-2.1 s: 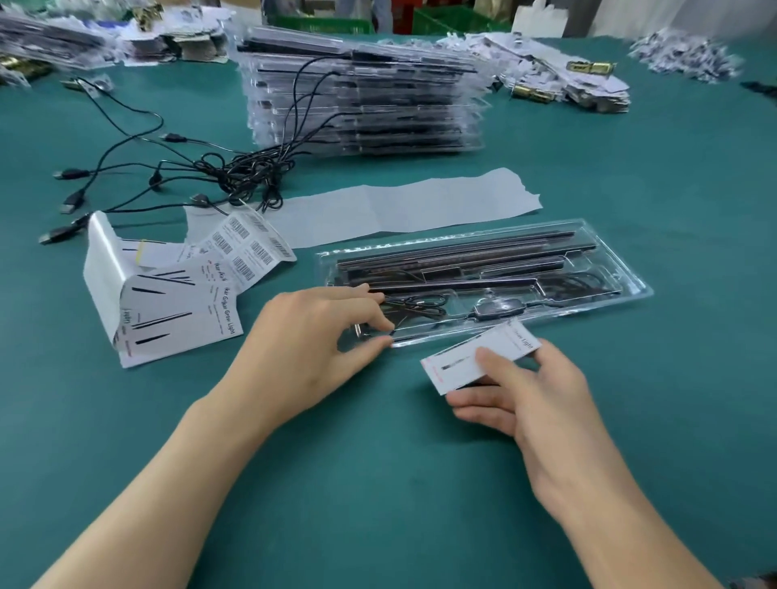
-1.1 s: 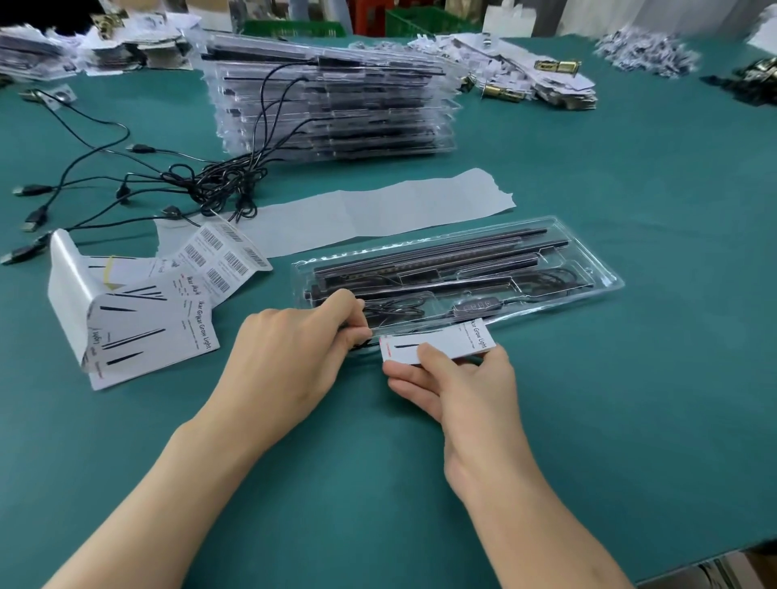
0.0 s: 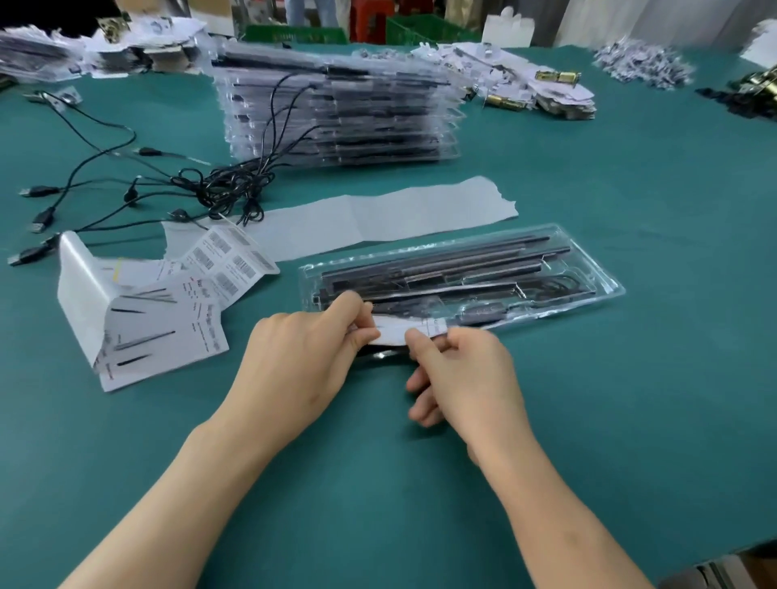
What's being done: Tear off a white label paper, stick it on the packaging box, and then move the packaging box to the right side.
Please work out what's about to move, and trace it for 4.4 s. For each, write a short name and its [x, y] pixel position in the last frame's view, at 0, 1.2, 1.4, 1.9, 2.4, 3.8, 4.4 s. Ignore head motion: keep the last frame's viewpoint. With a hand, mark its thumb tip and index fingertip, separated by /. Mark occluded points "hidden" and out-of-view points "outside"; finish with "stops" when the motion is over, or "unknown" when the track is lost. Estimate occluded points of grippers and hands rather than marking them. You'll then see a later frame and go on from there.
white printed product label: [401, 329] [402, 323] [400, 323] [401, 319] [387, 328] [378, 325] [375, 327]
left hand: [375, 325]/[359, 324] [374, 324]/[361, 323] [372, 324]/[357, 325] [372, 333]/[360, 333] [350, 330]/[346, 335] [334, 324]/[342, 321] [332, 328]/[330, 334]
right hand: [411, 327]/[414, 359] [418, 331]/[412, 347] [421, 339]/[413, 345] [436, 337]/[445, 343] [401, 368]/[395, 332] [378, 346]/[366, 311] [378, 348]/[364, 314]

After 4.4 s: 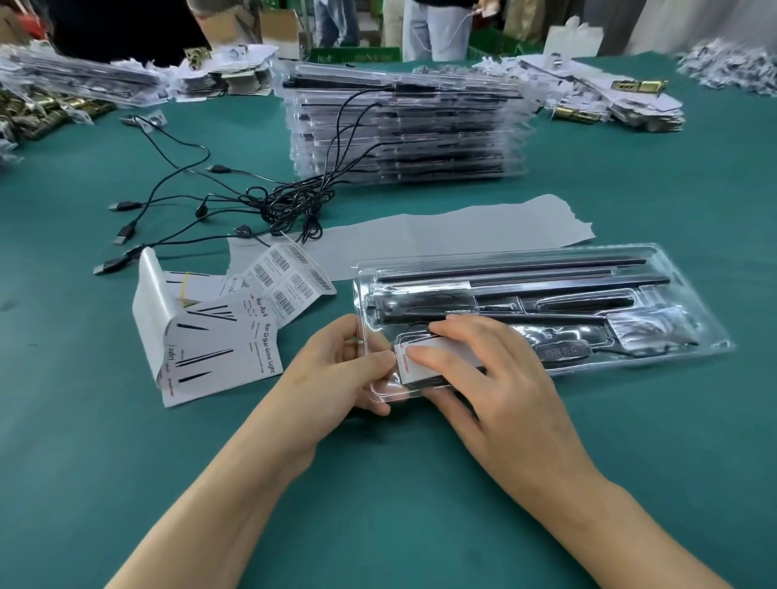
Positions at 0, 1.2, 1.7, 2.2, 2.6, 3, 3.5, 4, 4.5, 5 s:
white printed product label: [435, 359] [438, 340] [492, 341] [547, 342] [591, 343] [590, 350] [624, 372] [624, 372] [624, 372] hidden
clear blister pack with black rods: [537, 316] [550, 309] [535, 314] [523, 317] [495, 343] [482, 348] [512, 348] [503, 350] stops
sheet of barcode stickers: [283, 278] [283, 278] [283, 278] [283, 278] [283, 278] [283, 278] [283, 278] [294, 270] [291, 254] [293, 257]
left hand: [389, 359]/[387, 364] [377, 292]/[399, 340] [431, 353]/[416, 292] [410, 347]/[381, 290] [434, 365]/[418, 311] [447, 410]/[437, 322] [450, 406]/[434, 317] [322, 272]/[320, 256] [300, 301]/[323, 266] [298, 277]/[300, 246]
right hand: [437, 384]/[424, 346] [469, 346]/[457, 326] unknown

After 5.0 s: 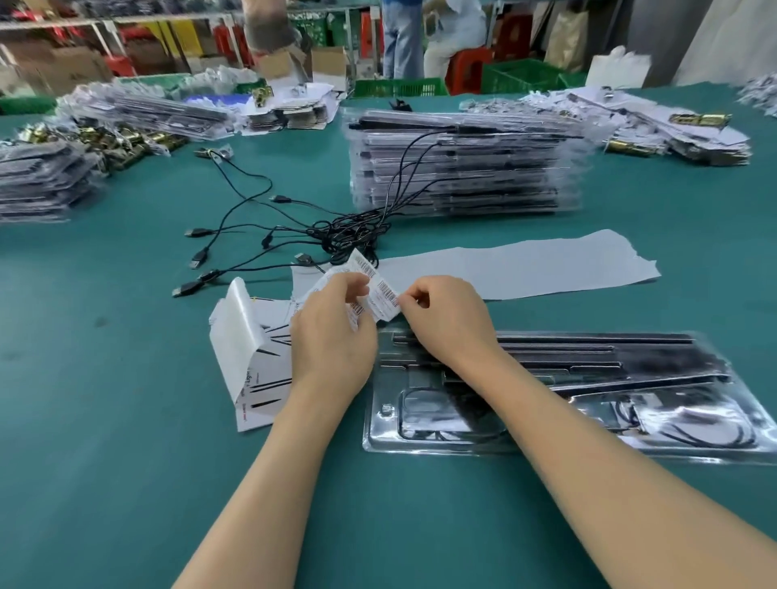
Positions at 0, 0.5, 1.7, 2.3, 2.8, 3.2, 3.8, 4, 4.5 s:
sheet of barcode stickers: [356, 289] [360, 294] [361, 310] stops
small barcode sticker: [385, 296] [408, 298] [462, 346] [468, 330] [447, 375] [449, 398] [452, 407] stops
left hand: [360, 308]/[363, 279] [391, 296]/[402, 273] [433, 342]/[439, 313] [399, 315]/[405, 314] [429, 357]/[430, 352] [429, 387]/[424, 391] [433, 399]/[428, 400] stops
right hand: [408, 296]/[408, 317] [416, 296]/[410, 315] [477, 339]/[467, 369] [488, 341]/[489, 356] [476, 372]/[482, 383] [467, 383]/[477, 394] [463, 395]/[478, 401] stops

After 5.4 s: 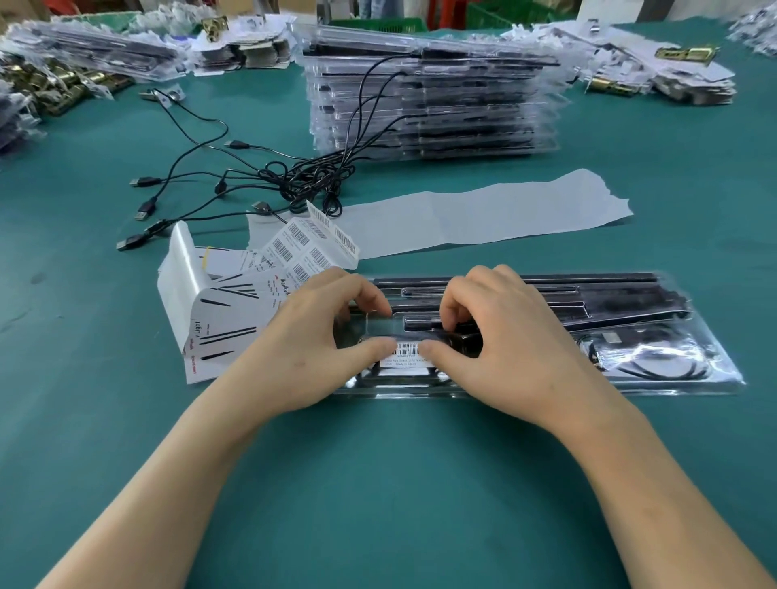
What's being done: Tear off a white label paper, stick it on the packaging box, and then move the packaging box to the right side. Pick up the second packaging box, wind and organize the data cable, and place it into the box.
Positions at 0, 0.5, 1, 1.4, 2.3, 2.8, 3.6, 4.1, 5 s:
clear blister pack with black rods: [528, 335] [528, 335] [528, 335] [528, 335] [528, 335] [570, 359] outside [756, 255] [733, 242]
small barcode sticker: [406, 356] [408, 357] [410, 355] [409, 356] [407, 356] [428, 327] [694, 216] [675, 174] [668, 160]
left hand: [395, 343]/[384, 318] [400, 329]/[391, 318] [400, 328]/[394, 314] [404, 335]/[398, 314] [432, 393]/[435, 322] [426, 369]/[447, 331] [440, 361]/[450, 322] [468, 370]/[478, 338] [434, 82]/[427, 6]
right hand: [417, 340]/[449, 329] [414, 317]/[442, 317] [417, 320]/[437, 315] [416, 329]/[435, 317] [489, 281]/[493, 275] [577, 361]/[564, 301] [726, 287]/[752, 256] [687, 234]/[683, 210] [489, 237]/[496, 211]

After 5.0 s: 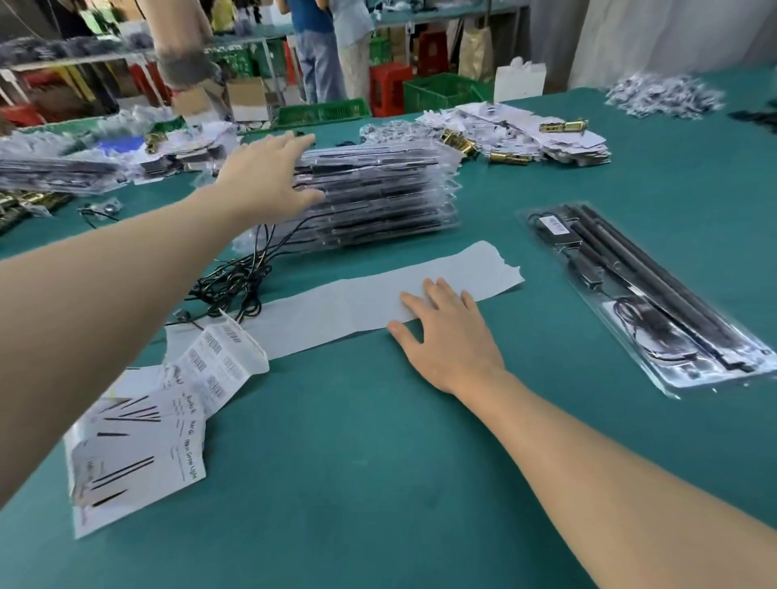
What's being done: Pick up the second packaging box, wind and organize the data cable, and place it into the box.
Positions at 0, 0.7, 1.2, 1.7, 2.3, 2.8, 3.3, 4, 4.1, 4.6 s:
clear blister pack with black rods: [334, 157] [330, 154] hidden hidden [308, 54] [269, 91] hidden hidden hidden hidden
bundled black USB cable: hidden hidden hidden hidden [263, 237] [289, 223] hidden hidden hidden hidden
tangle of black USB cables: [226, 285] [226, 285] hidden hidden [260, 283] [265, 283] hidden hidden hidden [251, 294]
left hand: [325, 191]/[311, 131] [300, 172]/[305, 149] unknown

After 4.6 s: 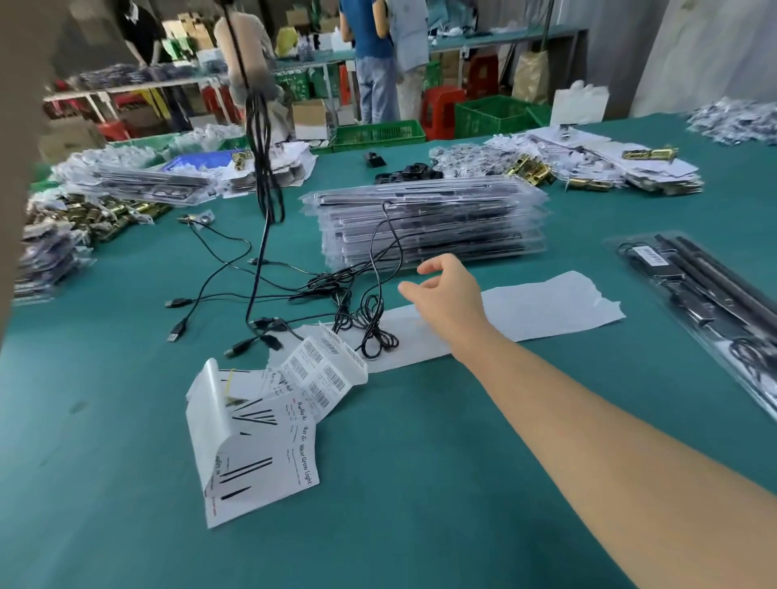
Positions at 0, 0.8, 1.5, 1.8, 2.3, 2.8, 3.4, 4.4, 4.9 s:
clear blister pack with black rods: hidden [524, 471] [516, 484] [525, 483] [536, 498] [553, 478] [560, 459] [559, 488] [563, 491]
bundled black USB cable: hidden [322, 416] [321, 418] [321, 418] [321, 418] [439, 523] [456, 500] [216, 563] [248, 581]

